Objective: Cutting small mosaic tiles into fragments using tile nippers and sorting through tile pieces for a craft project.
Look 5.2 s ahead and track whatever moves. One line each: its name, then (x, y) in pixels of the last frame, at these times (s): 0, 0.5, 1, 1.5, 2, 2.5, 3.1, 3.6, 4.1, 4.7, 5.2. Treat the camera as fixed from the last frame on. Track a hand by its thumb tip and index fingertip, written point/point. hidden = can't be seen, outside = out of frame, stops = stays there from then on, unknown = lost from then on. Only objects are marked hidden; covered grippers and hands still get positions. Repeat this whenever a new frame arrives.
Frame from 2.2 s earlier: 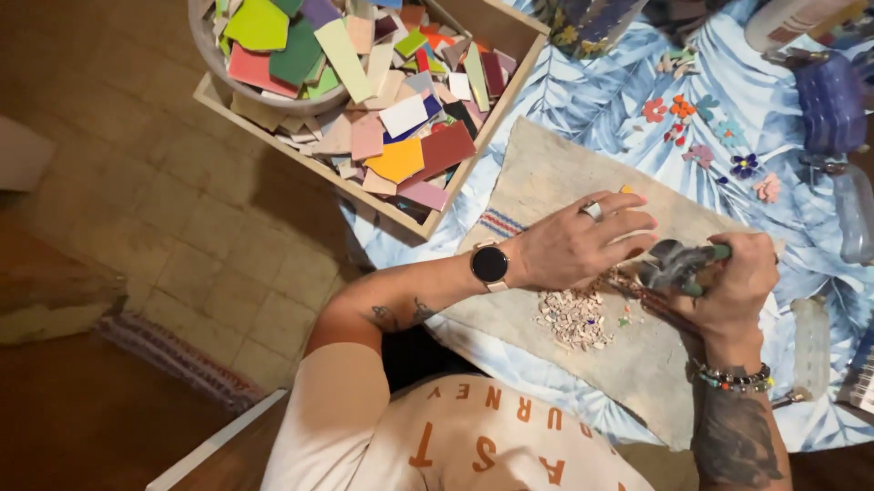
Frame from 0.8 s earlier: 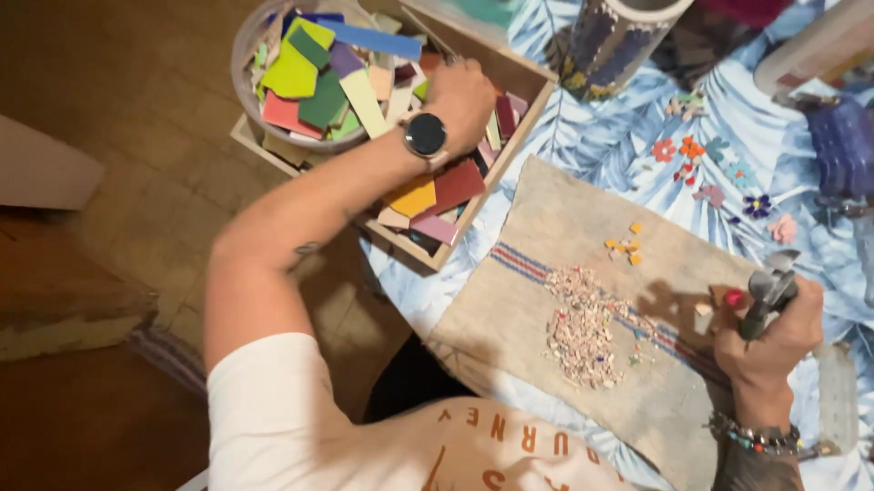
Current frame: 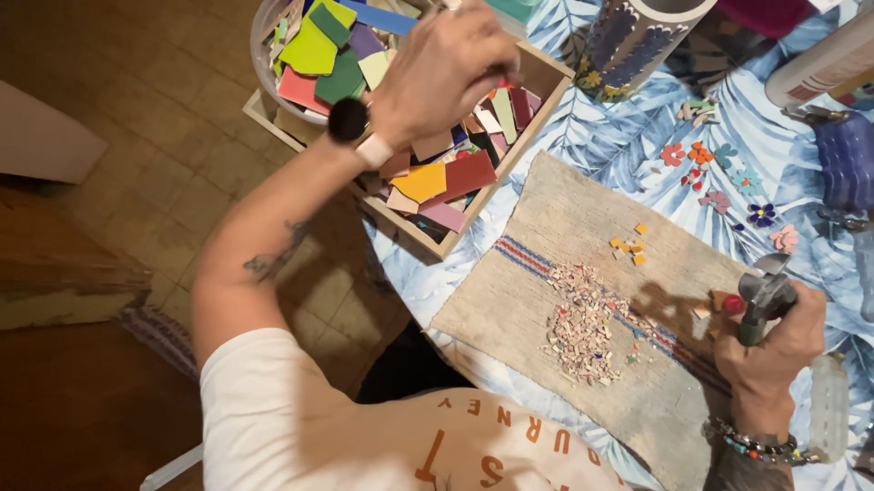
green-handled tile nippers: (765, 300) (774, 303) (776, 303) (776, 299) (772, 298) (767, 301) (753, 292) (765, 305) outside outside outside
long mauve tile strip with beige back: (444, 215) (444, 215) (444, 215) (444, 215) (444, 215) (444, 215) (444, 215) (450, 218) (506, 158) (684, 202) (681, 216)
dark green triangular tile piece: hidden (485, 140) (488, 121) (490, 105) stops
yellow-orange pentagonal tile: (422, 181) (422, 181) (422, 181) (422, 181) (422, 181) (422, 181) (425, 186) hidden hidden (385, 184) (385, 184)
left hand: (515, 72)/(505, 75) (447, 165)/(472, 162) (456, 119)/(464, 125) (430, 181)/(445, 160) (335, 159)/(327, 143) (386, 160)/(399, 149) (370, 181)/(383, 154) (435, 211)/(442, 205) (524, 162)/(507, 142) (660, 195)/(666, 175) (685, 230)/(671, 182)
right hand: (732, 301)/(778, 286) (739, 315)/(793, 287) (733, 296)/(789, 285) (742, 314)/(792, 285) (743, 303)/(782, 282) (730, 313)/(783, 287) (717, 299)/(768, 282) (730, 308)/(775, 290) (868, 315)/outside outside (849, 312)/outside

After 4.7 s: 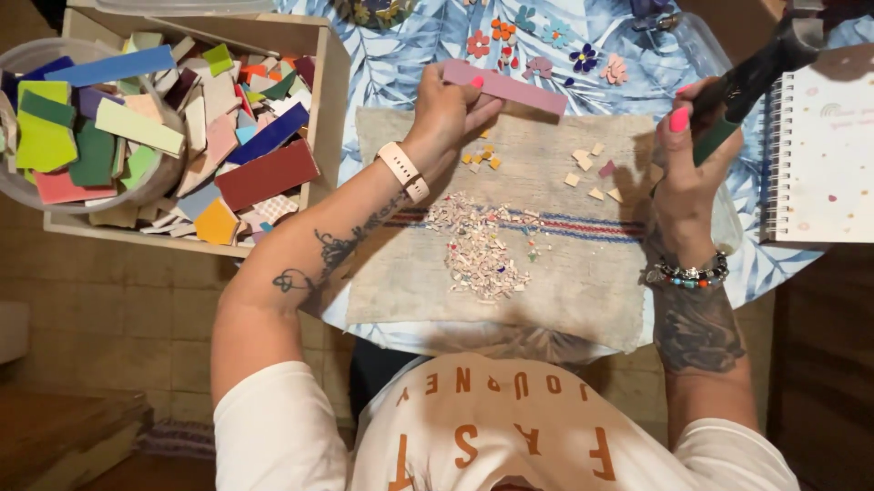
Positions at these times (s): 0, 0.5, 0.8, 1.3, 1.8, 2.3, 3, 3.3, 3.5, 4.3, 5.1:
green-handled tile nippers: (754, 75) (731, 90) (679, 164) (571, 235) (558, 235) (558, 245) stops
long mauve tile strip with beige back: (505, 89) (496, 107) (348, 214) (172, 226) (157, 257) (169, 322) (205, 314) (228, 306) (243, 300) (244, 305) (238, 283)
maroon rectangular tile: (268, 175) (268, 175) (268, 175) (268, 175) (268, 175) (268, 175) (308, 187) (331, 153) (328, 141) (293, 117) (293, 117)
yellow-orange pentagonal tile: (216, 222) (216, 222) (216, 222) (216, 222) (216, 222) (216, 222) (223, 211) (250, 186) (240, 174) (219, 156) (219, 156)
left hand: (471, 97)/(469, 74) (496, 122)/(461, 83) (308, 243)/(291, 216) (131, 269)/(110, 264) (118, 300)/(92, 294) (132, 352)/(106, 355) (156, 341)/(150, 334) (180, 327)/(175, 322) (190, 320)/(199, 314) (193, 321)/(193, 315) (195, 320)/(174, 316)
right hand: (675, 110)/(680, 97) (667, 120)/(730, 125) (635, 168)/(640, 144) (547, 276)/(570, 219) (529, 277)/(556, 215) (462, 214)/(471, 157) (232, 223)/(188, 230) (255, 176)/(212, 187) (260, 169)/(210, 158) (265, 229)/(210, 238) (180, 132)/(179, 134)

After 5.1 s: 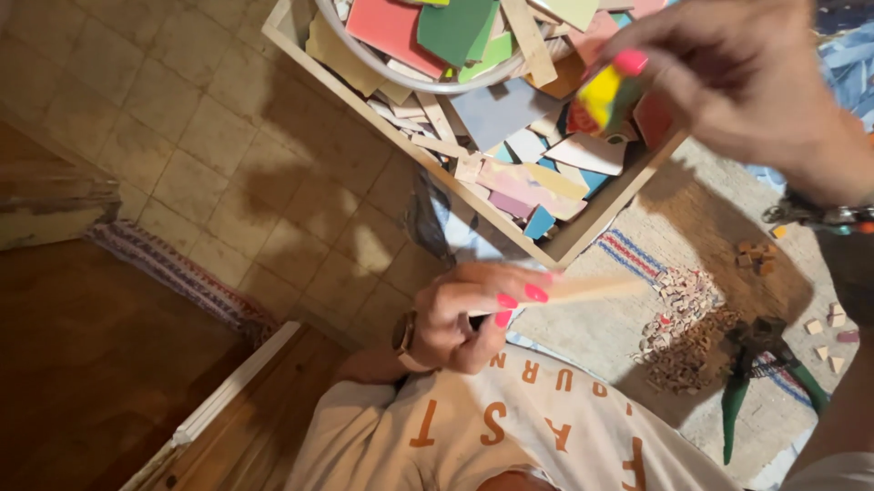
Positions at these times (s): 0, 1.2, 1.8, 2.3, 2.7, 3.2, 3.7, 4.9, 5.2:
green-handled tile nippers: (765, 363) (765, 363) (765, 363) (765, 363) (765, 363) (765, 363) (765, 363) outside (863, 428)
long blue tile strip: hidden hidden hidden (829, 121) (872, 338) outside (846, 356) (716, 446) (740, 429)
long mauve tile strip with beige back: (567, 292) (565, 181) stops
yellow and red patterned tile piece: (601, 101) (641, 47) stops
left hand: (503, 311)/(506, 306) (375, 47)/outside (378, 35)/outside (427, 264)/(391, 189) (673, 409)/(695, 378) (696, 405)/(719, 375) (762, 429)/(788, 368) (717, 464)/(720, 426) (732, 438)/(744, 415)

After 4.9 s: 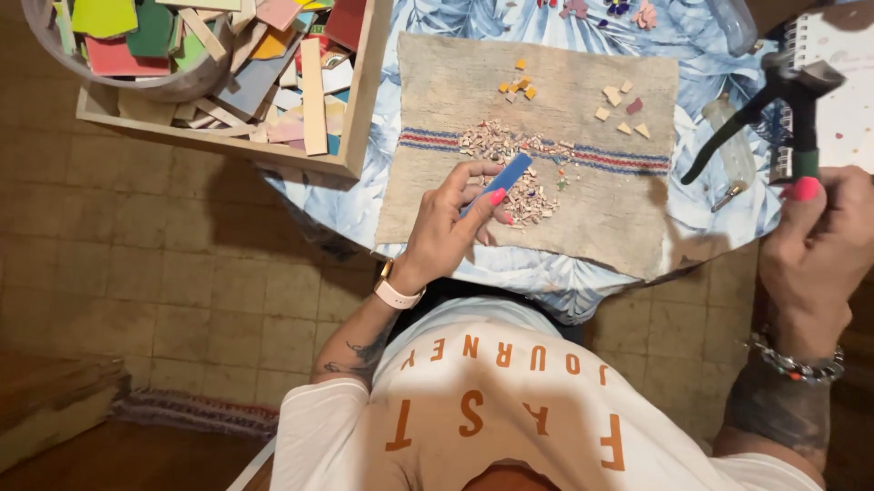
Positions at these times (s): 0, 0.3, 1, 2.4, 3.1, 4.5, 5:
green-handled tile nippers: (778, 112) (668, 135) (679, 56) (616, 82) (614, 80) (609, 82) (606, 84)
long blue tile strip: (498, 184) (498, 157) (552, 35) (546, 46) (547, 46) (538, 50) (541, 51)
left hand: (498, 191)/(500, 172) (492, 165)/(496, 147) (541, 24)/(538, 23) (543, 39)/(537, 36) (545, 38)/(533, 32) (540, 42)/(530, 41) (543, 43)/(534, 42)
right hand: (803, 176)/(796, 191) (692, 175)/(704, 188) (679, 66)/(673, 66) (648, 90)/(655, 75) (647, 92)/(660, 73) (635, 89)/(645, 65) (639, 97)/(646, 67)

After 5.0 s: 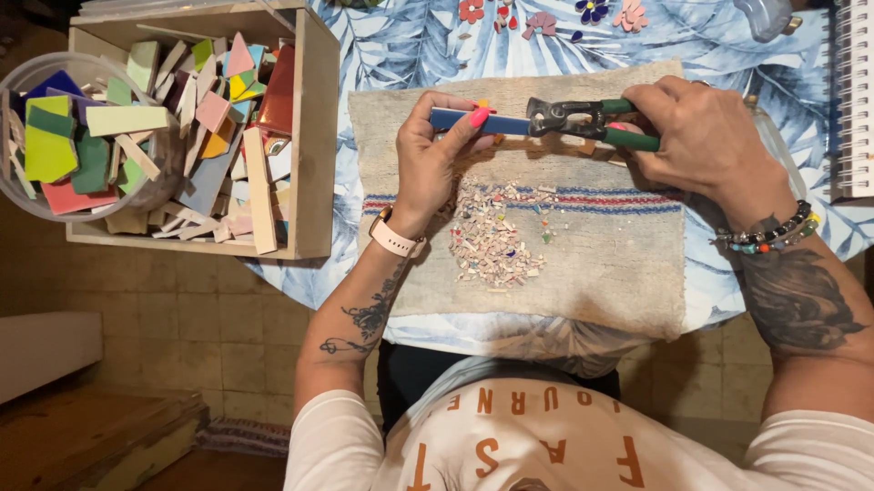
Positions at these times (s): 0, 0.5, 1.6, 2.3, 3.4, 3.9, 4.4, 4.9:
right hand: (627, 137)/(633, 98) (630, 135)/(638, 103) (624, 137)/(627, 96) (623, 137)/(635, 104) (630, 145)/(624, 98) (629, 141)/(631, 106) (617, 131)/(638, 120) (624, 146)/(622, 102)

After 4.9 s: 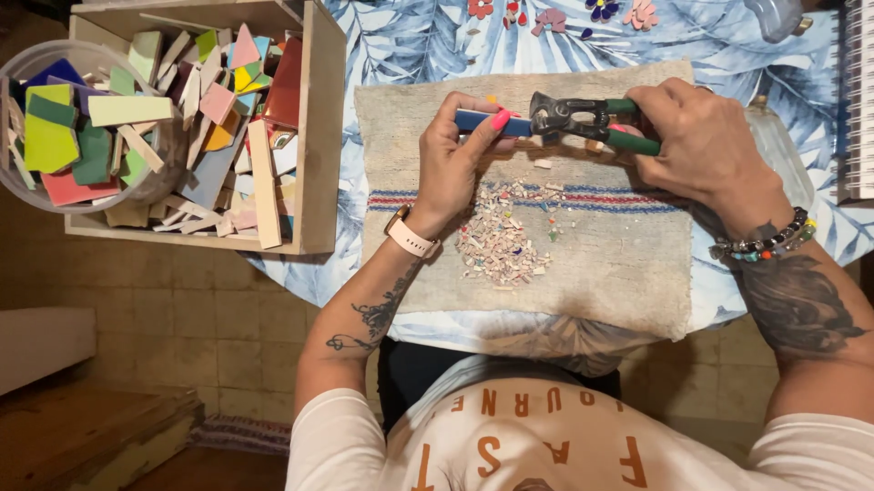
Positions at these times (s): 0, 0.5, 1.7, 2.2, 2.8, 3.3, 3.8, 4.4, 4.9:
left hand: (501, 119)/(496, 115) (501, 120)/(498, 114) (503, 122)/(497, 120) (498, 116)/(493, 115) (507, 119)/(501, 119) (509, 121)/(503, 120) (510, 121)/(505, 119) (511, 117)/(512, 116) (514, 118)/(514, 117)
right hand: (632, 144)/(631, 99) (633, 142)/(632, 99) (630, 130)/(649, 121) (635, 141)/(633, 95) (632, 146)/(630, 99) (630, 146)/(630, 101) (630, 128)/(653, 127) (636, 139)/(636, 99) (638, 148)/(633, 98)

